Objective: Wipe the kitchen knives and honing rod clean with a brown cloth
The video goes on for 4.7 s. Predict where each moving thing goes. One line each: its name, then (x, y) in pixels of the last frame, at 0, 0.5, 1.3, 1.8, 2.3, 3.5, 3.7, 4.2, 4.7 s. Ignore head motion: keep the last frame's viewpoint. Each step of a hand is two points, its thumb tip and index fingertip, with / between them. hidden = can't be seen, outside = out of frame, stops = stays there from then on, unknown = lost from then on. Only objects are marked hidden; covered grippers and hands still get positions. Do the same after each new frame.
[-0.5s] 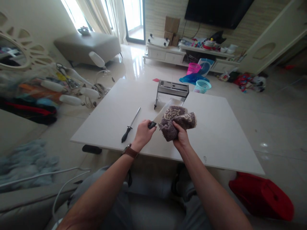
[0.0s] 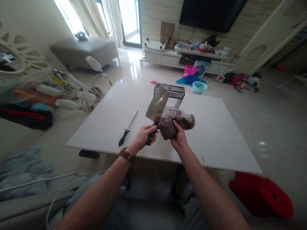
steel cleaver with black handle: (157, 107) (155, 105) (169, 124) (162, 123) (162, 127) (164, 120) (164, 120) (163, 119) (168, 118)
brown patterned cloth: (175, 122) (182, 116) (190, 118) (188, 119) (184, 122) (190, 116) (181, 118) (181, 119) (174, 121)
left hand: (158, 126)/(158, 131) (154, 125)/(159, 129) (162, 139)/(157, 142) (147, 136)/(147, 138) (143, 136)/(143, 137) (148, 134)/(150, 135) (153, 136)/(154, 137) (153, 135)/(153, 136) (155, 135)/(155, 136)
right hand: (174, 121)/(173, 119) (193, 118)/(183, 114) (185, 118)/(186, 115) (183, 119)/(186, 116) (179, 122)/(183, 118) (186, 116)/(186, 115) (178, 119)/(179, 117) (177, 119)/(178, 117) (170, 123)/(174, 120)

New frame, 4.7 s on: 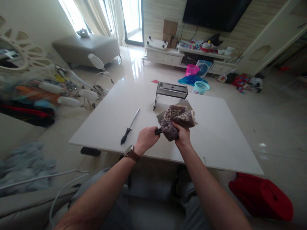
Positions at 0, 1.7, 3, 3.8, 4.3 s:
steel cleaver with black handle: (170, 117) (174, 123) (169, 124) (170, 122) (175, 121)
brown patterned cloth: (177, 121) (194, 119) (183, 122) (195, 117) (177, 122)
right hand: (172, 122)/(176, 120) (188, 119)/(190, 117) (180, 121)/(181, 119) (190, 117)/(191, 115) (172, 123)/(174, 121)

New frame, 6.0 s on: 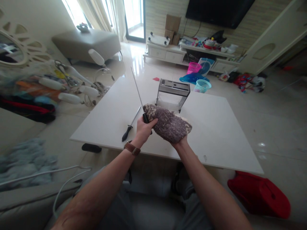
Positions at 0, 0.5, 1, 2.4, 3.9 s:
steel cleaver with black handle: (139, 96) (153, 97) (169, 100) (170, 102) (152, 112)
brown patterned cloth: (169, 124) (159, 129) (161, 131) (150, 112) hidden
left hand: (159, 119)/(154, 116) (160, 124)/(157, 125) (161, 125)/(161, 125) (148, 113)/(149, 109) unknown
right hand: (181, 119)/(173, 116) (162, 124)/(162, 126) (160, 124)/(162, 125) (175, 120)/(175, 123) (162, 126)/(161, 128)

